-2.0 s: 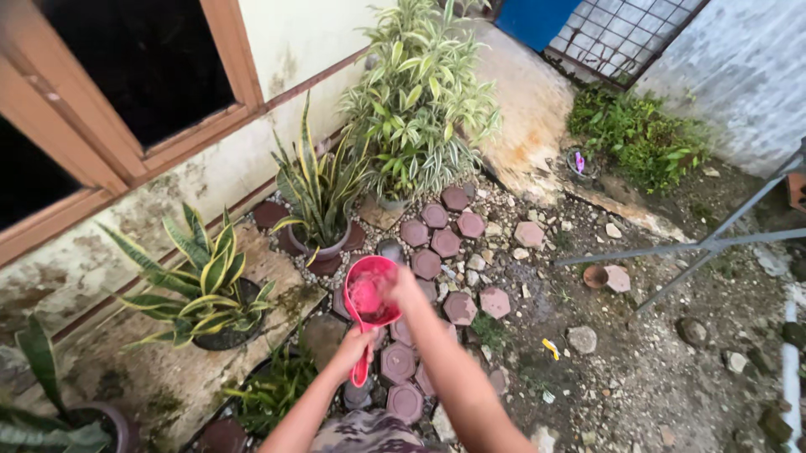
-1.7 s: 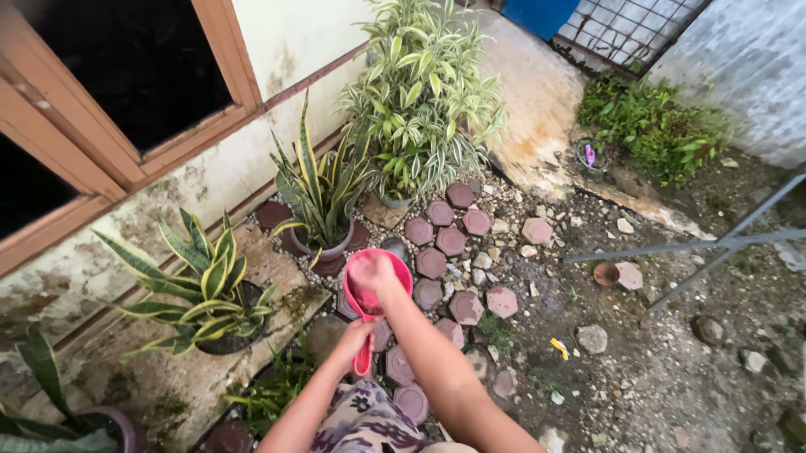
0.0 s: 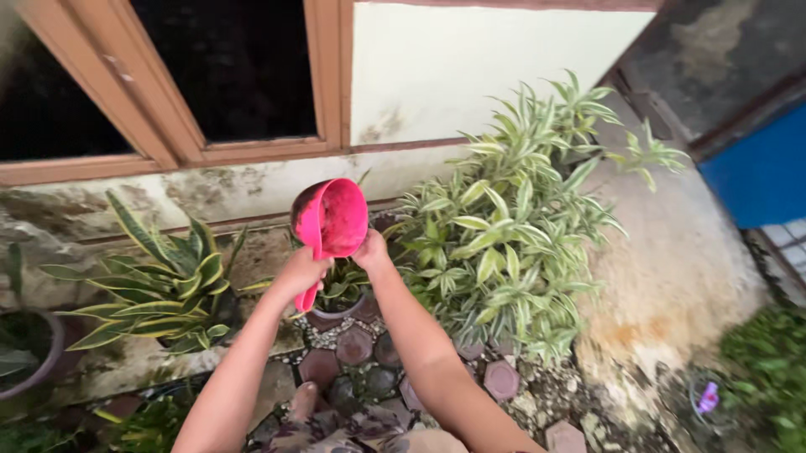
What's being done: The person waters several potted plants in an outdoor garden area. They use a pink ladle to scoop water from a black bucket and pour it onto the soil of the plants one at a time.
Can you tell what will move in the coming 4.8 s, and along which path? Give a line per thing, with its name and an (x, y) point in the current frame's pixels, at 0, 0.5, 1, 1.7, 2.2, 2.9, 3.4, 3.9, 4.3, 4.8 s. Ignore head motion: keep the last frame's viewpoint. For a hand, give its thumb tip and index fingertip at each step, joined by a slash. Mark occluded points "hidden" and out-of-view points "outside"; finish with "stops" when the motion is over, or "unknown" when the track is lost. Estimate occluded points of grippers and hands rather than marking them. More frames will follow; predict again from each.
pink plastic ladle: (329, 223) (309, 194) (455, 164) (322, 154) (430, 147) (723, 287) (728, 233) (612, 198) (550, 176) (510, 192)
left hand: (331, 260)/(326, 266) (305, 232)/(303, 234) (429, 193)/(429, 197) (298, 192)/(299, 187) (385, 191)/(384, 177) (691, 307)/(675, 307) (708, 258)/(699, 260) (611, 216)/(597, 220) (542, 191)/(535, 195) (507, 209)/(505, 214)
right hand: (363, 228)/(350, 222) (350, 212)/(341, 208) (489, 205)/(483, 192) (354, 191)/(345, 184) (443, 168)/(430, 157) (705, 302)/(677, 296) (696, 263)/(683, 258) (619, 214)/(614, 218) (573, 193)/(566, 192) (535, 199)/(528, 198)

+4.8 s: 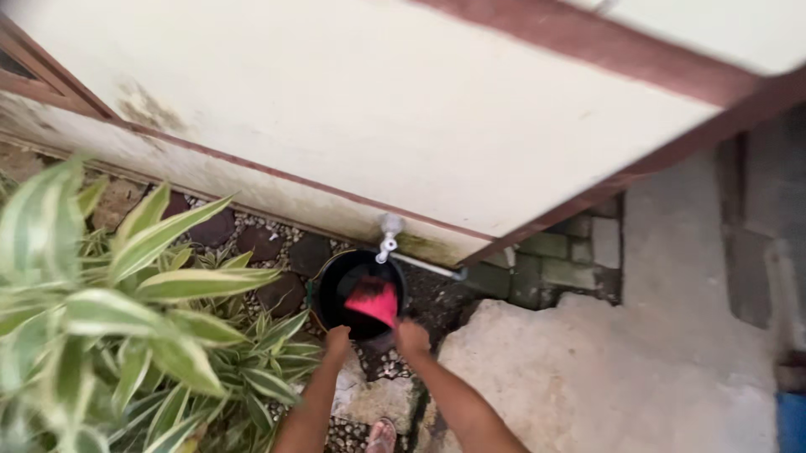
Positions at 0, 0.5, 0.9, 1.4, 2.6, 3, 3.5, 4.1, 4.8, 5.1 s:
pink plastic ladle: (373, 302) (363, 303) (357, 295) (376, 296) hidden hidden outside outside outside outside
left hand: (348, 325)/(349, 328) (333, 330)/(333, 331) (349, 330)/(351, 337) (390, 322)/(400, 328) unknown
right hand: (401, 333)/(396, 325) (367, 317)/(368, 314) (382, 331)/(378, 327) (395, 400)/(392, 368) outside unknown

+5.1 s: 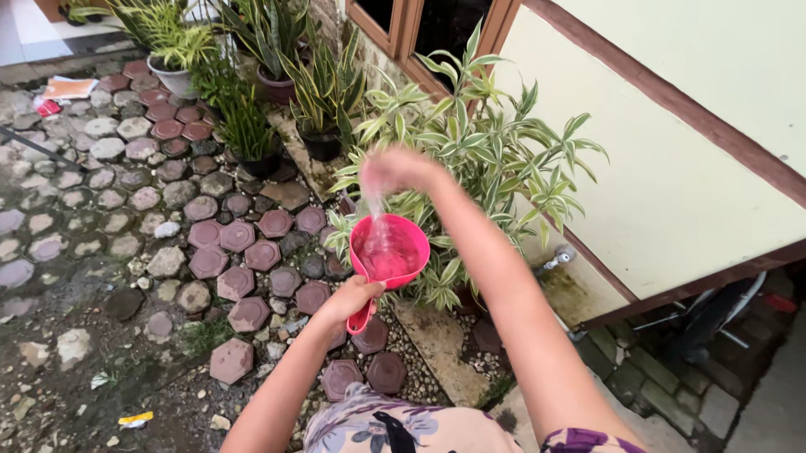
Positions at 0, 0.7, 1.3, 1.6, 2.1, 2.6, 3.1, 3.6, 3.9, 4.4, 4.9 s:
pink plastic ladle: (387, 254) (423, 253) (448, 258) (452, 261) (445, 266) (437, 277) (403, 276) (365, 267) (330, 266) (307, 249) (320, 205)
left hand: (383, 285)/(378, 298) (420, 284)/(412, 295) (442, 288)/(436, 297) (442, 290)/(433, 301) (437, 294)/(428, 305) (427, 308)/(418, 318) (398, 309)/(391, 318) (362, 301)/(356, 314) (328, 299)/(322, 311) (304, 283)/(299, 294) (317, 237)/(314, 247)
right hand: (375, 168)/(373, 175) (424, 216)/(422, 224) (425, 261)/(430, 269) (524, 153)/(519, 151) (426, 276)/(434, 283) (449, 239)/(442, 245) (399, 168)/(394, 172) (359, 285)/(362, 284) (350, 178)/(350, 187) (302, 253)/(313, 255) (347, 90)/(351, 85)

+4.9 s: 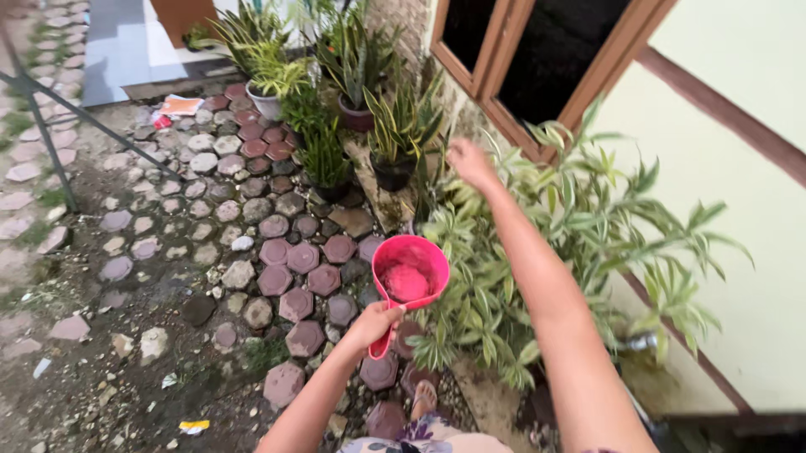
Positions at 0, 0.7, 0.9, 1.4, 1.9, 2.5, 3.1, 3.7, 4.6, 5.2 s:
pink plastic ladle: (409, 274) (449, 202) (454, 197) (451, 197) (437, 189) (414, 191) (405, 196) (419, 192) (439, 200) (407, 182)
left hand: (403, 308)/(398, 318) (450, 229)/(449, 238) (456, 223)/(454, 235) (451, 222)/(449, 233) (437, 215)/(434, 226) (415, 216)/(413, 226) (408, 219)/(405, 230) (421, 217)/(419, 227) (443, 225)/(441, 236) (409, 208)/(407, 219)
right hand: (447, 154)/(450, 148) (458, 127)/(460, 125) (439, 156)/(441, 166) (450, 163)/(447, 169) (424, 201)/(424, 205) (428, 77)/(425, 83) (386, 148)/(386, 147) (408, 210)/(416, 217) (433, 223)/(441, 225) (403, 165)/(402, 175)

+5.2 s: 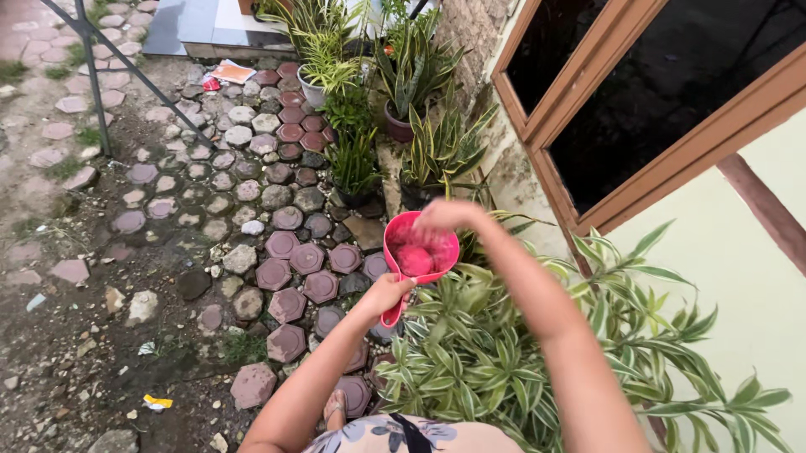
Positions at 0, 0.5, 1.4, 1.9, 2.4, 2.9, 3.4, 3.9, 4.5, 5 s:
pink plastic ladle: (419, 250) (380, 244) (398, 213) (434, 198) (452, 199) (431, 178) (403, 143) (399, 132) (416, 113) (421, 106)
left hand: (414, 281)/(408, 292) (374, 273)/(370, 282) (392, 238)/(387, 248) (426, 224)/(420, 231) (438, 220)/(432, 227) (414, 195)/(407, 200) (385, 157)/(379, 162) (382, 144)/(375, 149) (399, 124)/(395, 128) (401, 115)/(397, 119)
right hand: (421, 226)/(418, 235) (399, 132)/(413, 110) (460, 113)/(473, 100) (420, 226)/(426, 228) (482, 184)/(482, 188) (417, 199)/(417, 203) (422, 136)/(421, 145) (424, 110)/(425, 113) (413, 140)/(412, 147) (432, 133)/(431, 141)

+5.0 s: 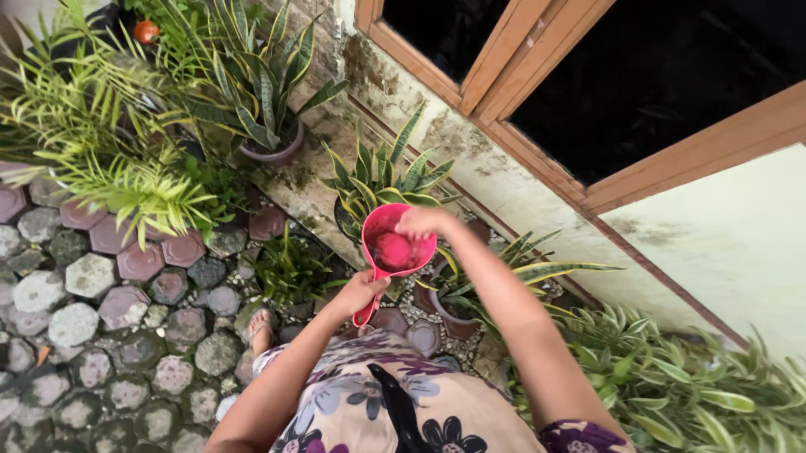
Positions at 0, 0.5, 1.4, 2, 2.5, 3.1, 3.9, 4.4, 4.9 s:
pink plastic ladle: (398, 243) (302, 218) (281, 236) (278, 256) (231, 270) (197, 237) (142, 164) outside outside
left hand: (387, 279)/(385, 287) (292, 254)/(290, 260) (253, 270)/(250, 276) (254, 293)/(250, 301) (217, 309)/(214, 317) (179, 271)/(178, 279) (110, 197)/(111, 204) (87, 43)/(88, 54) outside
right hand: (402, 226)/(404, 232) (272, 111)/(270, 97) (337, 175)/(341, 173) (261, 252)/(264, 264) (246, 251)/(252, 253) (133, 162)/(126, 172) (140, 27)/(138, 22) (140, 53)/(149, 62) outside

